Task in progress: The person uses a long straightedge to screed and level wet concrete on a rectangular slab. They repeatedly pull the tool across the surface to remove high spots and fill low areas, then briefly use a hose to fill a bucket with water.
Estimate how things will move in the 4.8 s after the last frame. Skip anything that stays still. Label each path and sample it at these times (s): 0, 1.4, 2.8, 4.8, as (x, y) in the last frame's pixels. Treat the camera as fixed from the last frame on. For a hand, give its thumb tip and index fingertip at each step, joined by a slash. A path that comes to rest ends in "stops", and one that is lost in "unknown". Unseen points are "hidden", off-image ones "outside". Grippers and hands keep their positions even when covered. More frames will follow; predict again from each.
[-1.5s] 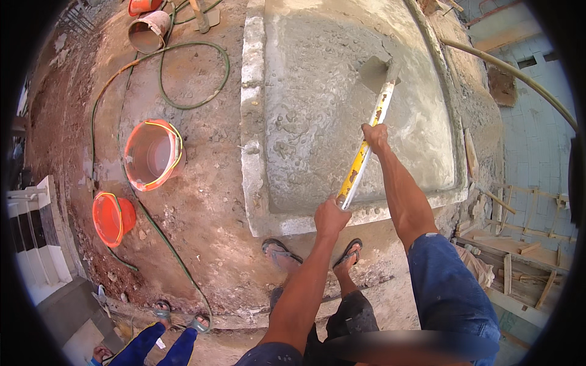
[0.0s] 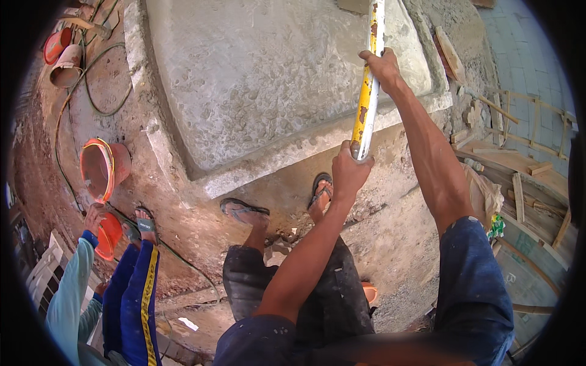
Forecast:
hoe with yellow and white handle: (371, 78) (340, 70) (297, 86) (266, 93)
left hand: (371, 157)/(355, 151) (397, 108)/(381, 99) (366, 114)/(343, 111) (449, 161)/(442, 163)
right hand: (360, 56)/(373, 60) (396, 245)/(395, 240) (454, 203)/(447, 201) (486, 111)/(482, 110)

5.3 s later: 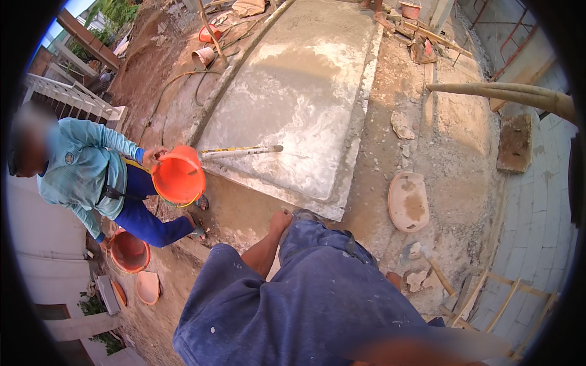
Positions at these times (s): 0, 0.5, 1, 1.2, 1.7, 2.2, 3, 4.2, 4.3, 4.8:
left hand: (290, 216)/(287, 216) (298, 218)/(295, 219) (315, 216)/(316, 208) (393, 156)/(397, 128) (359, 232)/(361, 224) (371, 192)/(367, 188) unknown
right hand: (388, 270)/(385, 269) (381, 258)/(378, 257) (374, 265)/(372, 264) (372, 263)/(370, 261) (368, 306)/(367, 307) (381, 322)/(369, 321) (426, 279)/(424, 279) (435, 276)/(433, 276) (442, 270)/(439, 270) (435, 274)/(432, 275)

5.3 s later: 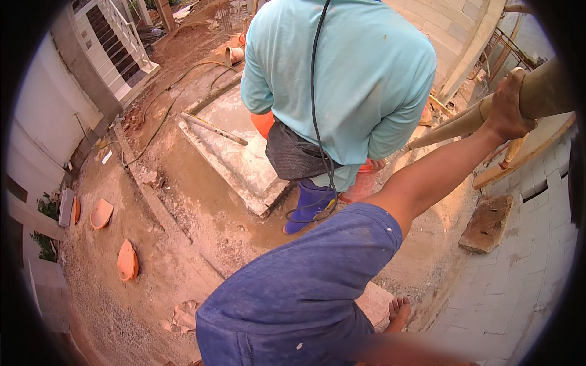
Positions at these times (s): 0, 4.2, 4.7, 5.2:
left hand: (529, 122)/(522, 75) (162, 255)/(157, 248) (342, 168)/(342, 164) (459, 183)/(461, 178)

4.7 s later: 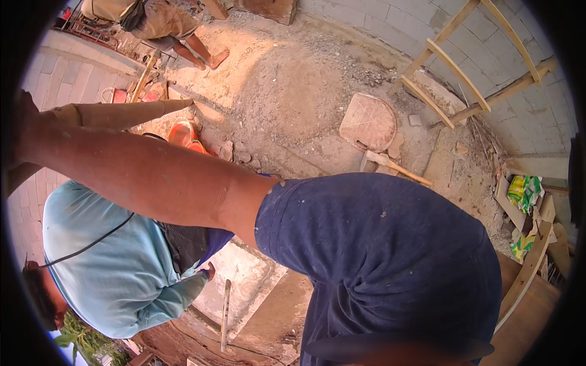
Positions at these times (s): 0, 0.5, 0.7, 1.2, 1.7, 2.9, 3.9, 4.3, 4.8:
pale pink plastic scoop tray: (369, 123) (369, 123) (369, 123) (369, 123) (369, 123) (349, 116) (273, 174) (201, 224) (149, 279)
left hand: (214, 251)/(210, 245) (176, 130)/(173, 119) (276, 190)/(273, 185) (316, 241)/(311, 240) (334, 233)/(326, 223) (324, 224)/(315, 215) (300, 214)/(293, 211) (256, 227)/(256, 227) (226, 278)/(228, 278)

